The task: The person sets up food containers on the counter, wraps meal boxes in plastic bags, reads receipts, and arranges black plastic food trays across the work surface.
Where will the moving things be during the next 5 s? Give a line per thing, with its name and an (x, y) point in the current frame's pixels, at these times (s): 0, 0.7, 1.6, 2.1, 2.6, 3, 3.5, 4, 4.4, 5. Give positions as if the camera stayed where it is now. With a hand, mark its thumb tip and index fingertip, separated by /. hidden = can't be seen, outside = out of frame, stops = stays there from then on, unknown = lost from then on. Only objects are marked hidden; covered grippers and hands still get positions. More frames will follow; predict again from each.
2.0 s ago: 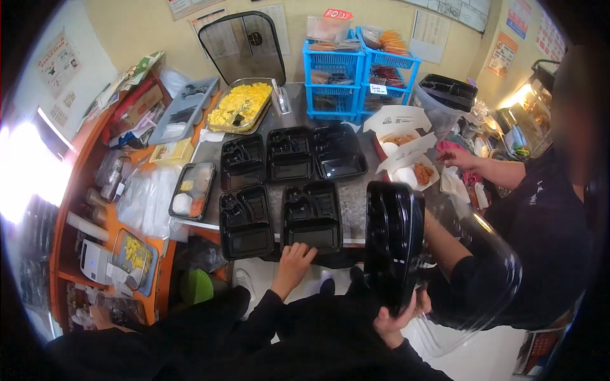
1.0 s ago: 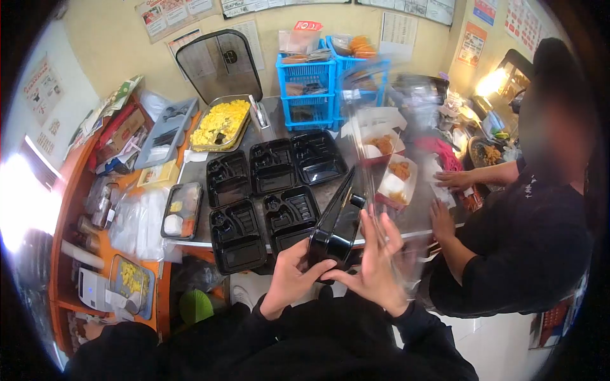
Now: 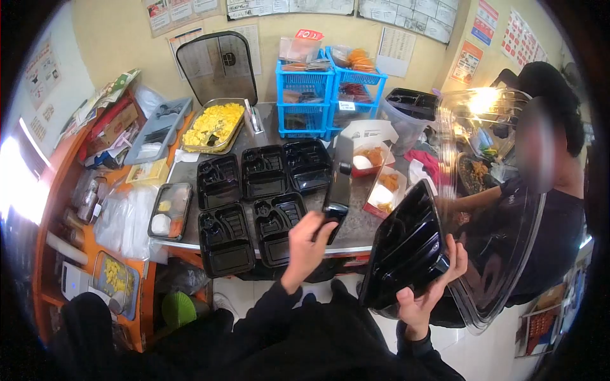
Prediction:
black compartment food tray: (338, 186) (336, 218) stops
black compartment food tray: (408, 248) (378, 254) (234, 190) (235, 195) stops
clear plastic tray lids: (491, 205) (419, 220) (347, 205) (350, 209) (344, 210) (340, 206) (295, 226) (307, 224) (303, 217) (323, 213)
left hand: (333, 226)/(331, 220) (350, 245)/(353, 234) (236, 226)/(238, 220) (238, 228)/(233, 212) (182, 241)/(202, 206) (195, 239)/(213, 209) (254, 238)/(257, 234) (266, 232)/(273, 228) (266, 224)/(270, 219) (291, 213)/(280, 206)
right hand: (392, 292)/(448, 241) (358, 296)/(408, 247) (348, 274)/(363, 241) (361, 264)/(362, 246) (357, 264)/(357, 246) (359, 259)/(356, 244) (344, 251)/(351, 222) (355, 234)/(348, 222) (348, 223)/(344, 209) (352, 201)/(356, 189)

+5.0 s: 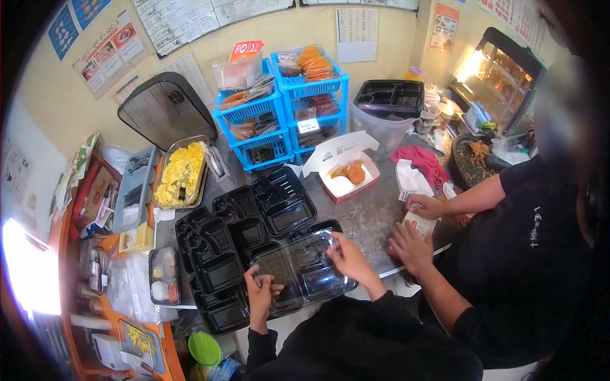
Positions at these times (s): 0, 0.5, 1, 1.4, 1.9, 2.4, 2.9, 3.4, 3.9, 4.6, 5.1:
clear plastic carrier bag: hidden hidden hidden (116, 291) (118, 290) (114, 289) (85, 292) (95, 260) (176, 250) (242, 243) (237, 245)
left hand: (267, 275)/(257, 267) (276, 266)/(259, 252) (136, 285)/(135, 282) (129, 296)/(127, 294) (131, 293)/(133, 294) (127, 293)/(126, 296) (86, 281)/(84, 281) (122, 302)/(126, 278) (142, 303)/(162, 259) (261, 222)/(262, 226) (266, 196)/(263, 202)
right hand: (329, 252)/(333, 234) (330, 169)/(328, 159) (157, 257)/(151, 254) (128, 283)/(126, 283) (128, 284)/(125, 287) (129, 277)/(124, 280) (88, 282)/(82, 275) (77, 227)/(80, 227) (221, 168)/(217, 165) (290, 248)/(282, 239) (265, 225)/(271, 211)

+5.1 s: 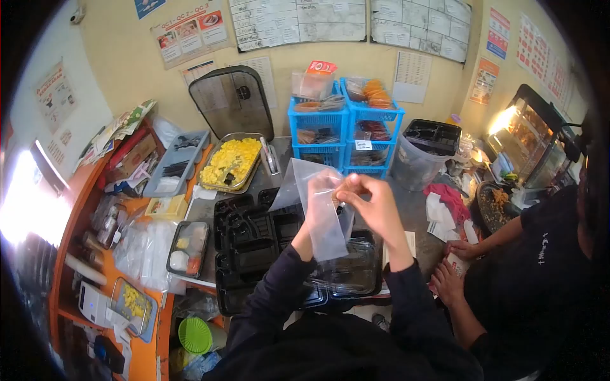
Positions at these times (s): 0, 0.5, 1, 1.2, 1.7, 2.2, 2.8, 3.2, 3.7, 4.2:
clear plastic carrier bag: (316, 205) (323, 183) (323, 188) (322, 192) (343, 204) (379, 215) (353, 196) (365, 202) (384, 188) (401, 195)
printed cardboard meal box: (457, 267) (457, 267) (457, 267) (457, 267) (457, 267) (457, 267) (415, 237) (417, 242) (416, 240) (404, 247)
printed cardboard meal box: (402, 250) (402, 250) (402, 250) (402, 250) (402, 250) (402, 250) (402, 250) (402, 250) (413, 251) (422, 253)
left hand: (345, 174)/(340, 181) (284, 184)/(273, 194) (314, 181)/(307, 167) (346, 228)/(337, 193) (275, 201)/(268, 197) (330, 205)/(317, 205) (329, 172)/(327, 161) (339, 180)/(339, 166) (356, 163)/(356, 161) (384, 195)/(379, 194)
right hand: (342, 195)/(347, 187) (380, 174)/(381, 172) (338, 208)/(330, 203) (330, 202)/(333, 179) (389, 192)/(413, 175) (410, 219)/(428, 185) (416, 219)/(426, 219) (398, 245)/(428, 229) (418, 234)/(439, 230) (430, 257)/(415, 262)

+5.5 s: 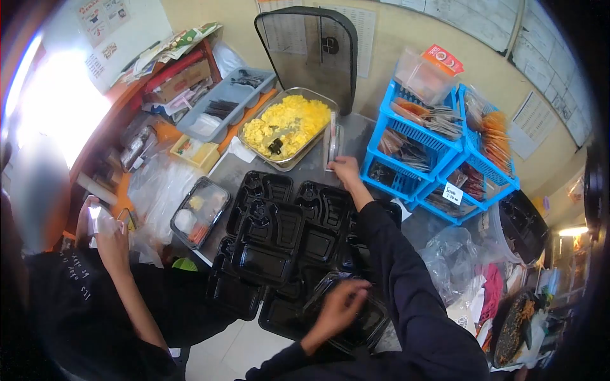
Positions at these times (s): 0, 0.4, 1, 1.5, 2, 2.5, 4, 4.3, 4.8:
printed cardboard meal box: (465, 310) (465, 310) (465, 310) (465, 329) (462, 327) (460, 333) (474, 328) stops
left hand: (364, 295)/(368, 286) (320, 269)/(323, 262) (400, 313)/(407, 308) (442, 333)/(458, 327) (442, 331)/(459, 321) (348, 293)/(352, 289) (440, 335)/(464, 330) stops
right hand: (330, 163)/(338, 159) (339, 180)/(338, 184) (414, 236)/(413, 234) (453, 339)/(457, 335) (436, 338)/(450, 336) (342, 168)/(347, 157) (440, 343)/(439, 340) (441, 333)/(442, 333) (426, 335)/(440, 330)

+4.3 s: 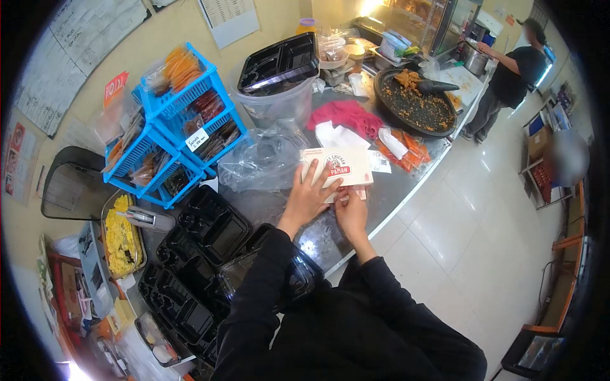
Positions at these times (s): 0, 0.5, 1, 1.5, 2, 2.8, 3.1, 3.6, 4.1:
clear plastic carrier bag: (261, 160) (261, 160) (268, 158) (247, 175) (245, 172) (267, 152) (268, 156) (253, 177) (241, 162)
printed cardboard meal box: (336, 168) (336, 168) (330, 167) (289, 127) (248, 177) (262, 156) stops
printed cardboard meal box: (348, 192) (348, 192) (348, 192) (348, 192) (348, 192) (326, 184) (329, 197) (251, 177) (262, 173)
left hand: (328, 206)/(342, 179) (330, 207)/(340, 179) (256, 165)/(237, 154) (249, 189)/(241, 180) (226, 219)/(211, 191) (236, 177)/(227, 149) (228, 172)/(219, 155) (217, 206)/(211, 188) (195, 151)/(180, 126)
right hand: (339, 197)/(341, 196) (338, 211)/(339, 195) (335, 190)/(316, 142) (313, 154)/(263, 112) (269, 181)/(229, 170) (334, 197)/(317, 154) (353, 207)/(321, 170) (277, 175)/(234, 159) (268, 157)/(249, 140)

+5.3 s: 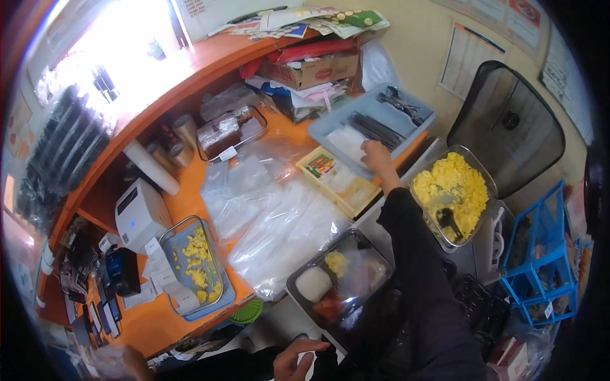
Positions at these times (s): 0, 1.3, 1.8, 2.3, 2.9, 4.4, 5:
clear plastic carrier bag: (529, 352) (529, 352) (529, 352) (529, 352) (529, 352) (522, 362) hidden
thin clear plastic gloves: (350, 145) (370, 166) (360, 169) (407, 136) (549, 325) hidden hidden
left hand: (316, 354)/(325, 347) (355, 181)/(364, 184) (362, 175)/(353, 183) (348, 172)/(355, 163) (457, 156)/(460, 137) (512, 377)/(520, 367) unknown
right hand: (366, 157)/(364, 150) (407, 184)/(396, 179) (367, 198)/(370, 184) (440, 142)/(433, 140) unknown

